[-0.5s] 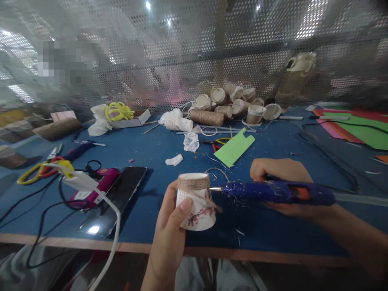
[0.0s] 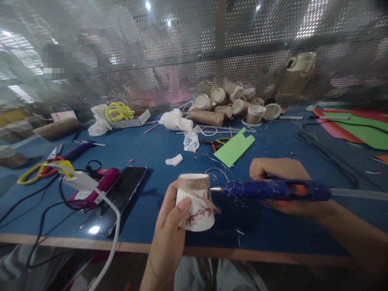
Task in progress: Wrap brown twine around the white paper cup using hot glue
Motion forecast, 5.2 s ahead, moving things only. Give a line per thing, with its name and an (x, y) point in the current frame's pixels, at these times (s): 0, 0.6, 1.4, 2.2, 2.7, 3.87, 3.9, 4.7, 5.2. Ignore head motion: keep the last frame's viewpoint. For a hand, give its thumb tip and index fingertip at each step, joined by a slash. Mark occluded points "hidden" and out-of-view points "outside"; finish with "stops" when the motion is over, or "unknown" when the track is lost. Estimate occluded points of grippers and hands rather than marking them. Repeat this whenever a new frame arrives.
white paper cup wrapped with brown twine: (196, 203) (195, 207) (200, 202) (205, 211) (206, 212) (207, 214) (207, 214) (208, 208) (209, 208)
blue hot glue gun: (278, 191) (257, 147) (251, 154) stops
left hand: (187, 194)/(192, 180) (187, 196)/(196, 183) (198, 196)/(184, 172) (207, 201)/(195, 183) (208, 203)/(195, 186) (209, 207)/(197, 186) (209, 206)/(197, 186) (218, 211)/(200, 177) (221, 210)/(200, 176)
right hand: (254, 191)/(268, 189) (242, 161)/(252, 162) (228, 193)/(230, 198) (222, 203)/(230, 214) (222, 201)/(233, 214) (220, 205)/(232, 213) (220, 205)/(232, 213) (222, 206)/(235, 211) (222, 202)/(234, 209)

